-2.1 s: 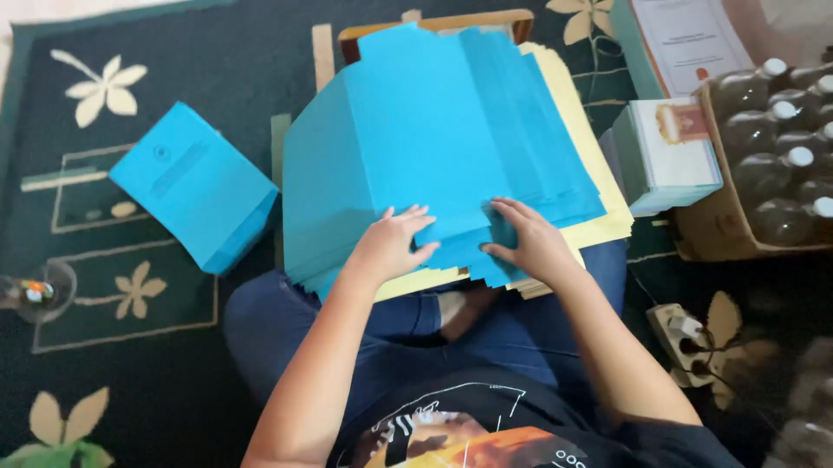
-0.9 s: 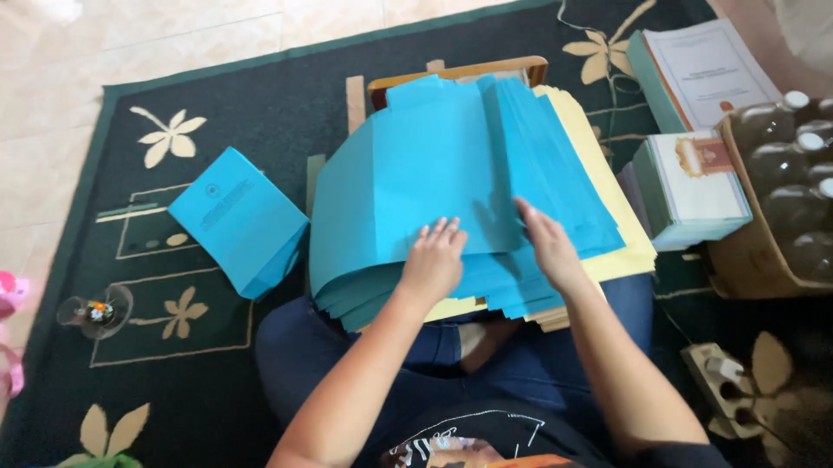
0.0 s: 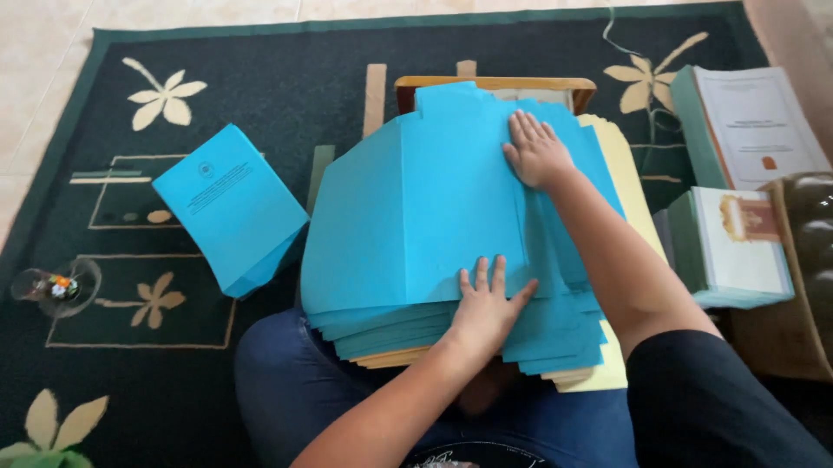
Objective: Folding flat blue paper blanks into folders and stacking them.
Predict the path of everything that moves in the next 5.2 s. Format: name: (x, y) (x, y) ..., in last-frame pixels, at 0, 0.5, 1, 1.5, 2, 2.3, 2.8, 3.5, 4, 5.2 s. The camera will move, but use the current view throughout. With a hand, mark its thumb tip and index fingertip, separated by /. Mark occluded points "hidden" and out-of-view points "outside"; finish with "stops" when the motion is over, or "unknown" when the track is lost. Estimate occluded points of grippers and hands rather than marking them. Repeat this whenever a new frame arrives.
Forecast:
blue paper folder: (429, 208) (434, 206) (500, 256) (469, 222) (479, 231) (474, 245) (482, 237) (473, 174) (235, 175) (259, 187)
left hand: (505, 305)/(540, 281) (536, 275)/(546, 267) (476, 384)/(499, 387) (382, 220)/(361, 204) (446, 228)/(435, 197) (447, 228)/(431, 197) (455, 342)/(455, 284) (306, 336)/(309, 319) (180, 275)/(137, 265) (254, 280)/(221, 266)
right hand: (502, 147)/(512, 118) (544, 198)/(541, 178) (630, 278)/(650, 239) (553, 209)/(567, 183) (456, 227)/(449, 188) (515, 187)/(533, 155) (545, 247)/(564, 214) (455, 271)/(453, 260) (268, 188)/(266, 165) (294, 232)/(282, 177)

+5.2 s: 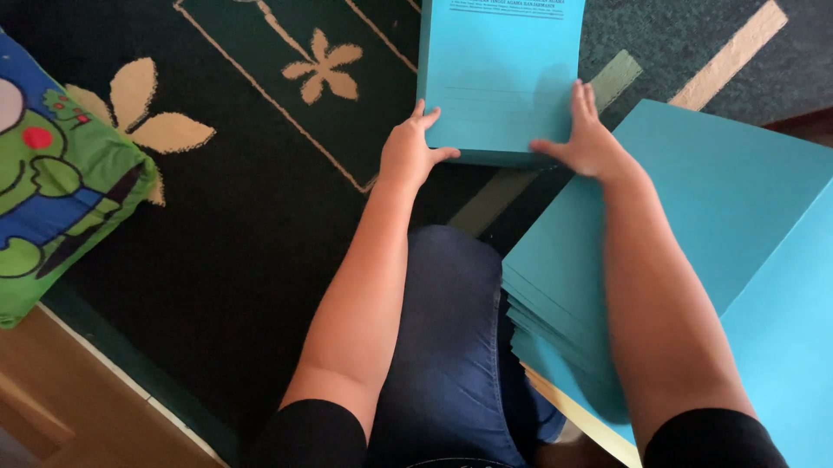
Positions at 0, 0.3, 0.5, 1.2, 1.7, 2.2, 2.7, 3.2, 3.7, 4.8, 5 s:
blue paper folder: (502, 49) (503, 56) (499, 56) (469, 39) stops
blue paper folder: (729, 292) (729, 292) (729, 292) (728, 277) (760, 310) (751, 301) (745, 312) (696, 264) (691, 252) (700, 306) (686, 302)
left hand: (457, 159)/(436, 112) (461, 158)/(439, 114) (458, 160)/(437, 117) (651, 406)/(699, 353) (689, 362)/(724, 348) (673, 363)/(714, 369) (676, 408)/(724, 411) (671, 406)/(716, 415) (693, 399)/(724, 399) (659, 225)/(652, 172) (679, 262)/(684, 213)
right hand: (533, 148)/(581, 80) (537, 161)/(570, 107) (534, 169)/(562, 111) (703, 434)/(740, 403) (722, 455)/(756, 429) outside (767, 467)/(782, 428) (767, 352)/(806, 326) (800, 305)/outside (791, 372)/(831, 365) (770, 352)/(806, 334)

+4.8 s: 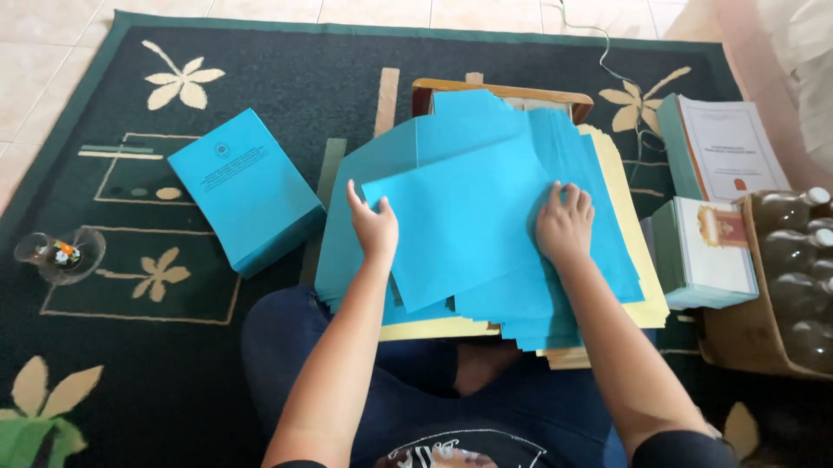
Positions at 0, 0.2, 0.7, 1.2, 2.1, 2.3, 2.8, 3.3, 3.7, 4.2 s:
blue paper folder: (459, 221) (455, 226) (457, 227) (465, 226) (430, 182) (305, 148) (241, 183) (254, 190) (253, 195) (244, 193)
left hand: (385, 204)/(351, 184) (420, 211)/(394, 187) (428, 210)/(407, 186) (468, 277)/(443, 217) (312, 296)/(315, 287) (236, 294)/(238, 283) (237, 251)/(209, 244) (262, 267)/(231, 254) (264, 270)/(233, 257) (284, 258)/(262, 240)
right hand: (542, 210)/(555, 187) (522, 210)/(532, 183) (486, 163)/(497, 131) (524, 228)/(542, 198) (447, 244)/(445, 223) (375, 223)/(368, 204) (303, 189)/(301, 170) (321, 197)/(325, 176) (312, 235)/(314, 193) (317, 245)/(297, 198)

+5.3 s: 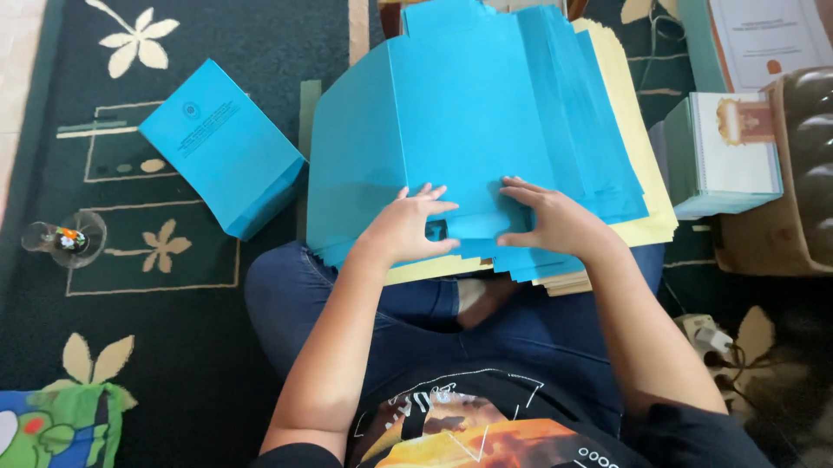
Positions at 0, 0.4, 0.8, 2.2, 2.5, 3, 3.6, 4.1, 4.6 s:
blue paper folder: (432, 130) (435, 134) (432, 127) (414, 128) (412, 135) (486, 154) (446, 152) (452, 152) (454, 160)
left hand: (452, 247)/(454, 210) (462, 210)/(471, 192) (473, 209)/(492, 185) (504, 215)/(516, 180) (507, 221)/(518, 183) (492, 257)/(519, 254) (368, 144)/(338, 131) (424, 142)/(403, 111) (416, 140)/(391, 112)
right hand: (501, 248)/(504, 194) (506, 224)/(494, 195) (505, 222)/(501, 190) (490, 73)/(507, 36) (494, 92)/(510, 57) (647, 132)/(651, 107) (540, 122)/(553, 95) (439, 152)/(433, 113) (513, 131)/(531, 93)

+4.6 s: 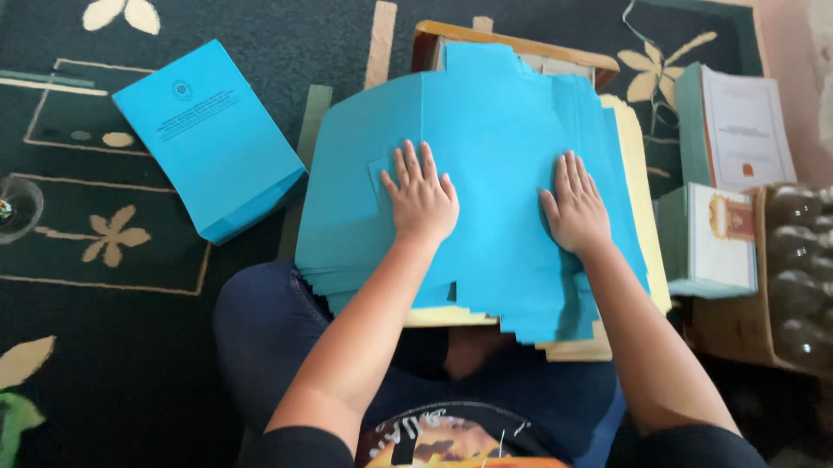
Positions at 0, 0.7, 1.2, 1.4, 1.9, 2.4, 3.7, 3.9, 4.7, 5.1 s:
blue paper folder: (479, 208) (481, 211) (457, 116) (293, 85) (219, 124) (225, 126) (223, 134) stops
blue paper folder: (423, 124) (423, 124) (423, 124) (423, 124) (423, 124) (423, 124) (423, 124) (458, 171) stops
left hand: (445, 180)/(424, 146) (427, 271)/(422, 272) (311, 279)/(315, 261) (208, 241)/(202, 221) (221, 214)/(189, 207) (233, 218)/(196, 205) (420, 247)/(424, 230) (485, 310)/(495, 242) (480, 253)/(497, 220) (480, 269)/(491, 218)
right hand: (540, 192)/(561, 159) (641, 240)/(645, 213) (485, 257)/(491, 232) (390, 192)/(393, 160) (303, 142)/(301, 115) (308, 149)/(307, 118) (473, 234)/(466, 209) (523, 303)/(524, 248) (542, 277)/(548, 249) (523, 280)/(539, 230)

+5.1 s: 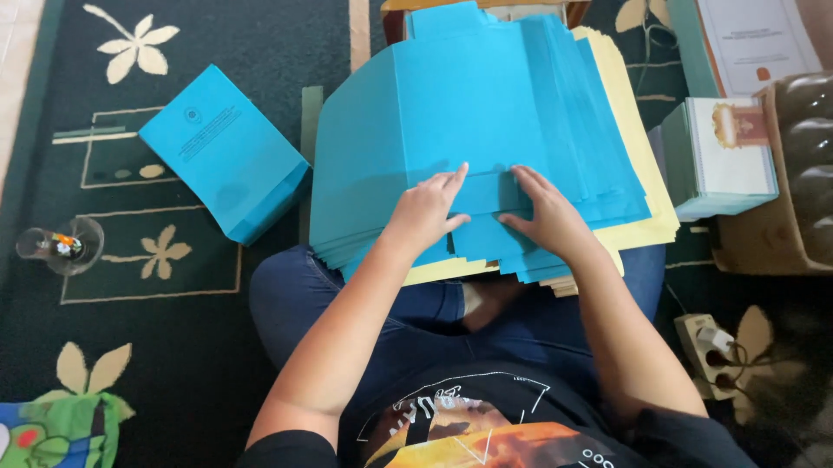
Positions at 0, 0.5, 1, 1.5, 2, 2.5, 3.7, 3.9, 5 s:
blue paper folder: (436, 130) (430, 131) (434, 124) (433, 131) (422, 131) (416, 132) (450, 147) (447, 155) (462, 164)
left hand: (465, 220)/(465, 168) (457, 205)/(460, 177) (465, 193)/(471, 176) (464, 204)/(493, 185) (494, 216)/(524, 202) (498, 216)/(518, 195) (354, 137)/(341, 133) (407, 146)/(365, 112) (442, 246)/(431, 172)
right hand: (505, 222)/(513, 169) (513, 213)/(516, 229) (501, 198)/(483, 181) (597, 185)/(588, 157) (530, 181)/(523, 146) (494, 56)/(507, 26) (555, 117)/(560, 96) (535, 127)/(542, 97) (543, 171)/(561, 135)

